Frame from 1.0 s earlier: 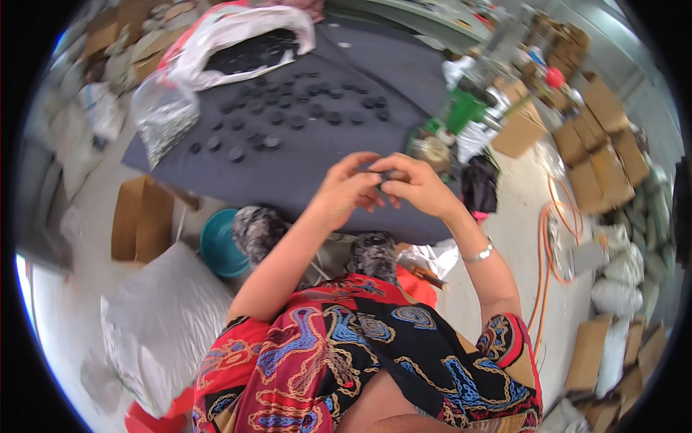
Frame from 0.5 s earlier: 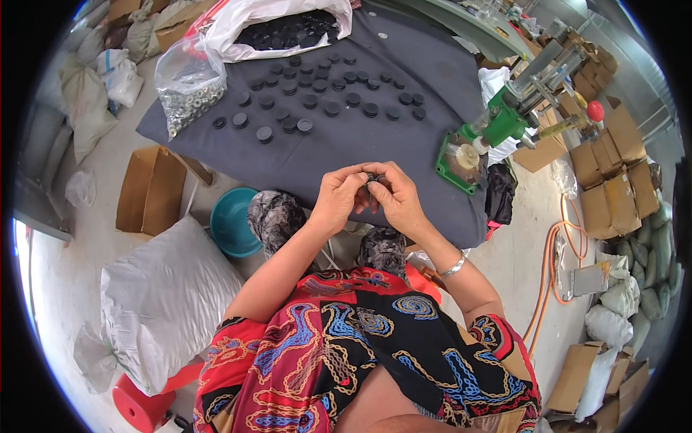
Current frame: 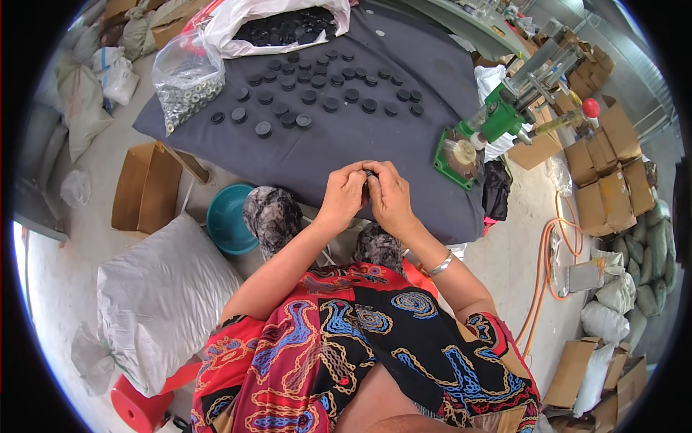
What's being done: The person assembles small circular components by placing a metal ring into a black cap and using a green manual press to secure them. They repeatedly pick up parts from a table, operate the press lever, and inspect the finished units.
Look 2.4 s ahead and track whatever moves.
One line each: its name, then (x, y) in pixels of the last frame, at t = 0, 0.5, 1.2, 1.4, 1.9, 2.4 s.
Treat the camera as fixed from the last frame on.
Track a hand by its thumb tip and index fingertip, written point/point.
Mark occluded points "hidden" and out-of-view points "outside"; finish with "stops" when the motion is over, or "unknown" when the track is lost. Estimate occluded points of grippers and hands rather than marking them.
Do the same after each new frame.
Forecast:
black round cap assembly: (370, 174) (375, 163) (282, 117) (238, 116) stops
black cap with metal ring: hidden (365, 189) (255, 181) (257, 180) (255, 184) (257, 178)
left hand: (360, 174)/(379, 170) (363, 174)/(375, 156) (258, 185)/(250, 166) (262, 186)/(255, 167) (261, 188)/(254, 171) (263, 183)/(255, 168)
right hand: (368, 177)/(367, 166) (383, 151)/(374, 152) (282, 111)/(279, 113) (237, 109)/(236, 111) (217, 118)/(221, 116) (233, 100)/(230, 98)

